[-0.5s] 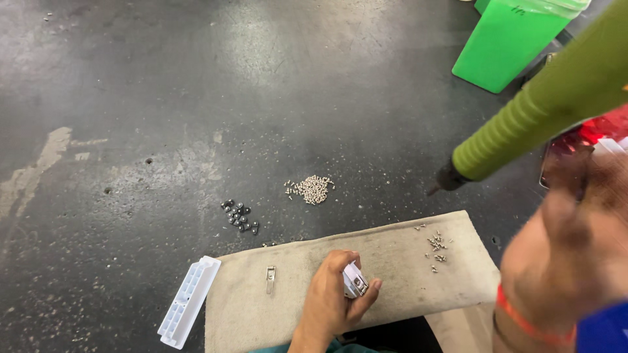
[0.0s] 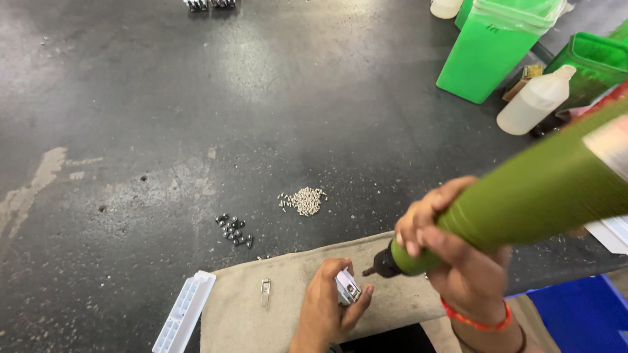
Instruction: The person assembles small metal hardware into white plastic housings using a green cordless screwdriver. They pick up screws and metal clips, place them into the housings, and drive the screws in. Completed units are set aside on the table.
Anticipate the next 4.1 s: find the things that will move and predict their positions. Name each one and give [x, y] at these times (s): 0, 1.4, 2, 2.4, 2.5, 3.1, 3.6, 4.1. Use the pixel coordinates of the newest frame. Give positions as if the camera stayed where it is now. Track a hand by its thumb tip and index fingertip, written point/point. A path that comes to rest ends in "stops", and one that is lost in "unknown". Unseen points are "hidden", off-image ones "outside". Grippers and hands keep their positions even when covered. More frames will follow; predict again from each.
green electric screwdriver: [525, 196] [471, 247] [442, 251] [480, 213] [480, 187] [510, 224] [494, 245] [506, 168]
white plastic housing with metal clip: [346, 287] [357, 279] [361, 278] [360, 277] [357, 277] [359, 276] [360, 279] [351, 272]
left hand: [370, 288]/[347, 260] [377, 281]/[353, 254] [382, 280]/[358, 252] [377, 278]/[355, 253] [378, 279]/[355, 254] [380, 276]/[359, 253] [377, 266]/[362, 259] [371, 270]/[341, 240]
right hand: [434, 232]/[442, 207] [410, 263]/[430, 233] [395, 271]/[408, 235] [397, 250]/[404, 223] [403, 234]/[408, 209] [443, 245]/[442, 228] [421, 265]/[430, 243] [446, 223]/[427, 195]

